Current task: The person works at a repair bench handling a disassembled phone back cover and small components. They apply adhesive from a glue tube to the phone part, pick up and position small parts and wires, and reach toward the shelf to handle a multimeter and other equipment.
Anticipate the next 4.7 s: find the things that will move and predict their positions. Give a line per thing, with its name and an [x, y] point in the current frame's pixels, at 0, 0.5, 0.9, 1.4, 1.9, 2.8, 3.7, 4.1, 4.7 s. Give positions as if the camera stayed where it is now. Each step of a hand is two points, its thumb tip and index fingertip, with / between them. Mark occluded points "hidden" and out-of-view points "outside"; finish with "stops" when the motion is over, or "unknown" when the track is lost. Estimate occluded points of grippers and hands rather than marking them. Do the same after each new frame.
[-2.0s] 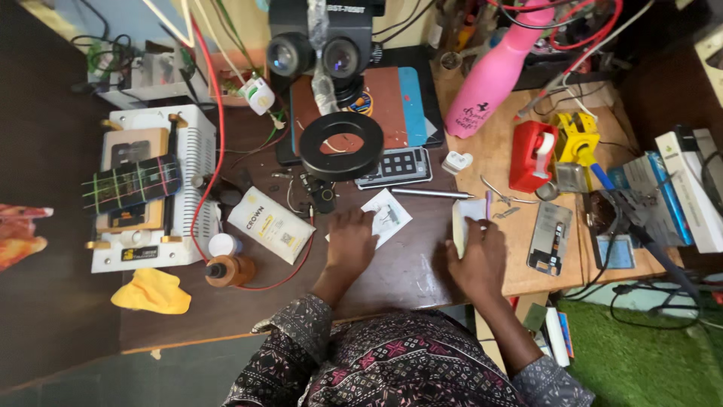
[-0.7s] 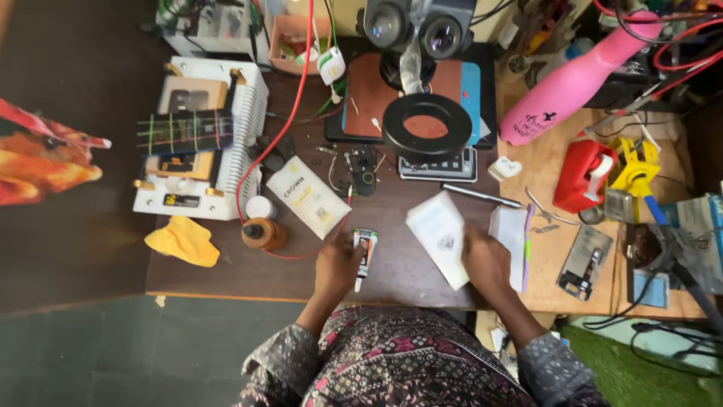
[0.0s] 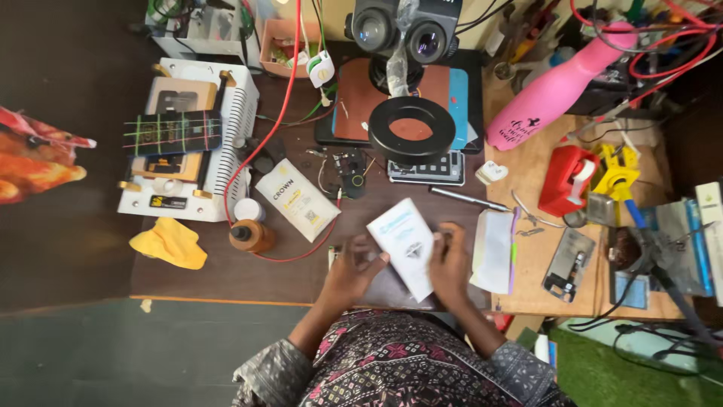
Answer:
white packet with diamond logo: [408, 248] [388, 261] [406, 241] [402, 247] [388, 249] stops
grey pen-shaped screwdriver: [469, 199] [456, 219] [474, 210] stops
opened grey phone body: [426, 168] [426, 168] [419, 164] [418, 222] [399, 247] [396, 252] stops
black phone case with ring: hidden hidden hidden [427, 167] [427, 167] [441, 177] [448, 185] stops
black motherboard cover plate: [351, 174] [351, 174] [351, 174] [351, 174] [351, 174] [351, 174] [350, 166] [352, 160] [368, 155]
left hand: [384, 258]/[364, 236] [379, 263]/[358, 250] [384, 259]/[371, 264] [393, 249]/[377, 214] [372, 256]/[368, 226] [347, 213]/[315, 176] [326, 215]/[317, 187] [342, 201]/[338, 191] [333, 208]/[325, 201]
right hand: [435, 236]/[441, 227] [468, 217]/[462, 206] [434, 180]/[436, 168] [416, 254]/[421, 254] [401, 273]/[402, 238] [427, 198]/[423, 175] [349, 178]/[372, 154] [354, 168]/[373, 145] [370, 161]/[375, 142]

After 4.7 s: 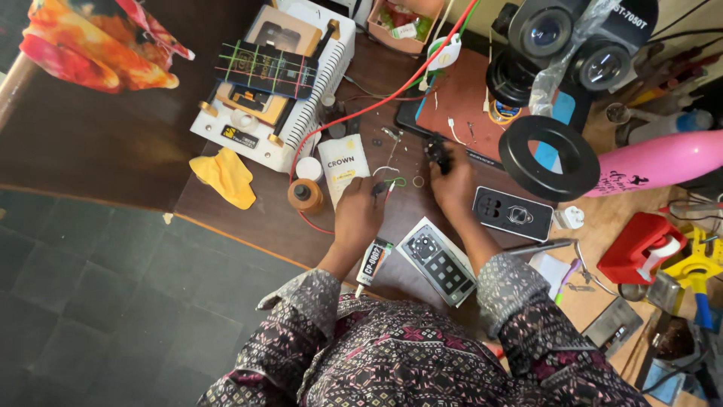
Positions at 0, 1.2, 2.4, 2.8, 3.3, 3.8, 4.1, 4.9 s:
black motherboard cover plate: [438, 155] [435, 246] [477, 261] [473, 264] [473, 261] [503, 264] stops
left hand: [382, 194]/[377, 184] [355, 235]/[356, 203] [389, 283]/[390, 279] [386, 285]/[383, 282] [382, 284]/[383, 278] [373, 284]/[382, 274] [403, 268]/[401, 259] [413, 264]/[410, 247]
right hand: [432, 160]/[446, 142] [439, 255]/[437, 245] [490, 261]/[475, 246] [479, 266]/[471, 250] [464, 273]/[475, 254] [447, 245]/[442, 231] [441, 254]/[430, 235] [448, 267]/[431, 239]

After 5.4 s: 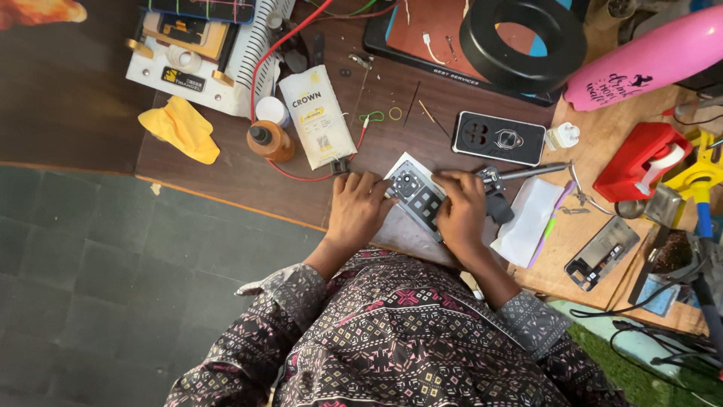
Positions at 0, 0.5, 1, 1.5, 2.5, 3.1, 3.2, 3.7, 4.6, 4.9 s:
left hand: [397, 201]/[389, 184] [354, 163]/[353, 150] [356, 101]/[361, 90] [362, 101]/[366, 95] [389, 119]/[386, 116] [405, 194]/[401, 187] [402, 194]/[400, 188] [403, 201]/[397, 192] [349, 83]/[342, 64] [344, 68]/[343, 72]
right hand: [450, 200]/[435, 177] [417, 106]/[413, 96] [407, 109]/[406, 106] [403, 98]/[401, 93] [422, 191]/[423, 179] [417, 198]/[419, 187] [417, 196]/[419, 188] [418, 125]/[418, 119] [376, 87]/[378, 76] [379, 90]/[372, 77]

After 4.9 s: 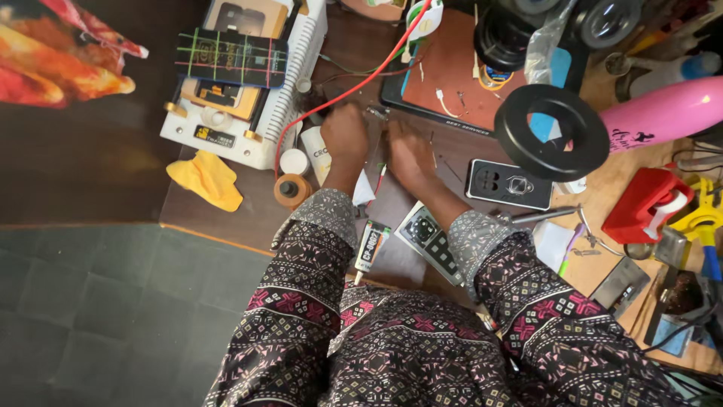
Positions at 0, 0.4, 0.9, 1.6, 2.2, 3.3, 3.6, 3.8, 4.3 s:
left hand: [356, 113]/[355, 116] [358, 116]/[357, 110] [354, 114]/[356, 115] [394, 172]/[396, 153] [429, 246]/[434, 238] [385, 235]/[382, 232] [387, 214]/[385, 212] [395, 200]/[393, 195] [414, 239]/[422, 202]
right hand: [391, 135]/[384, 123] [434, 198]/[433, 186] [428, 229]/[433, 215] [454, 206]/[457, 190] [379, 117]/[378, 106] [371, 101]/[378, 99] [374, 112]/[373, 112] [378, 120]/[370, 116] [421, 145]/[421, 140]

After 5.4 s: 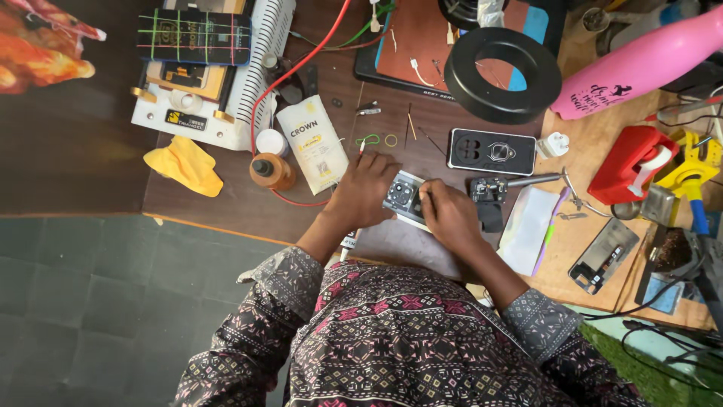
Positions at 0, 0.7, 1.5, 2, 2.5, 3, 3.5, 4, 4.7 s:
black motherboard cover plate: [487, 201] [487, 201] [485, 191] [405, 198] [409, 200] stops
small black speaker module: [311, 79] [311, 79] [311, 79] [311, 79] [311, 79] [311, 79] hidden hidden [383, 118]
left hand: [391, 217]/[399, 165] [375, 210]/[372, 164] [358, 193]/[361, 174] [341, 144]/[338, 130] [343, 111]/[343, 102] [379, 138]/[382, 137] [345, 103]/[329, 83] [349, 100]/[336, 71] [375, 129]/[372, 107]
right hand: [422, 194]/[427, 190] [403, 203]/[404, 195] [490, 194]/[511, 181] [409, 195]/[412, 180] [428, 192]/[427, 183] [434, 173]/[430, 164] [432, 169]/[425, 171] [442, 189]/[434, 191] [437, 186]/[428, 187]

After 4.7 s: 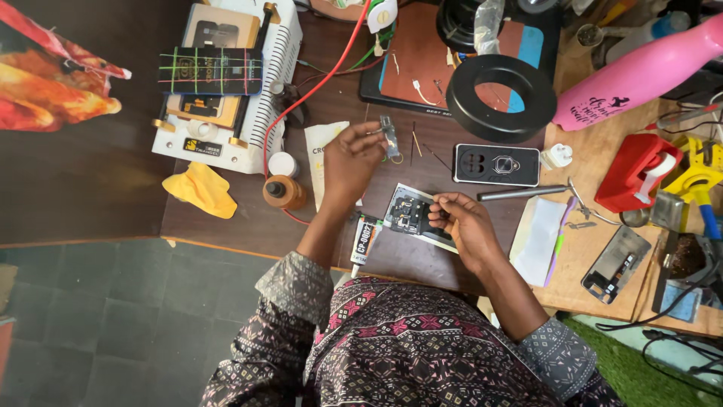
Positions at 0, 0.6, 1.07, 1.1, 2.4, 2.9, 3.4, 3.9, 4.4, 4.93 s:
opened grey phone body: [421, 218] [421, 218] [421, 218] [421, 218] [423, 220] [422, 218] [428, 220] [425, 203] [425, 203] [420, 213]
small black speaker module: [389, 137] [383, 164] [401, 173] [401, 173] hidden hidden hidden hidden hidden hidden
tiny black camera lens ring: hidden hidden [433, 198] [433, 198] hidden hidden hidden hidden [619, 22] [636, 92]
left hand: [382, 147]/[378, 126] [357, 132]/[409, 137] [337, 128]/[433, 131] [337, 129]/[434, 132] [390, 224]/[407, 194] [396, 230]/[408, 194] [398, 230]/[408, 193] [406, 199]/[405, 162] [405, 198]/[405, 166] [399, 208]/[401, 180]
right hand: [444, 200]/[436, 201] [439, 202]/[432, 203] [445, 199]/[438, 200] [446, 199]/[439, 200] [443, 228]/[446, 218] [430, 233]/[443, 215] [455, 214]/[460, 203] [532, 128]/[544, 111] [658, 34]/[675, 10] [628, 126]/[704, 130]

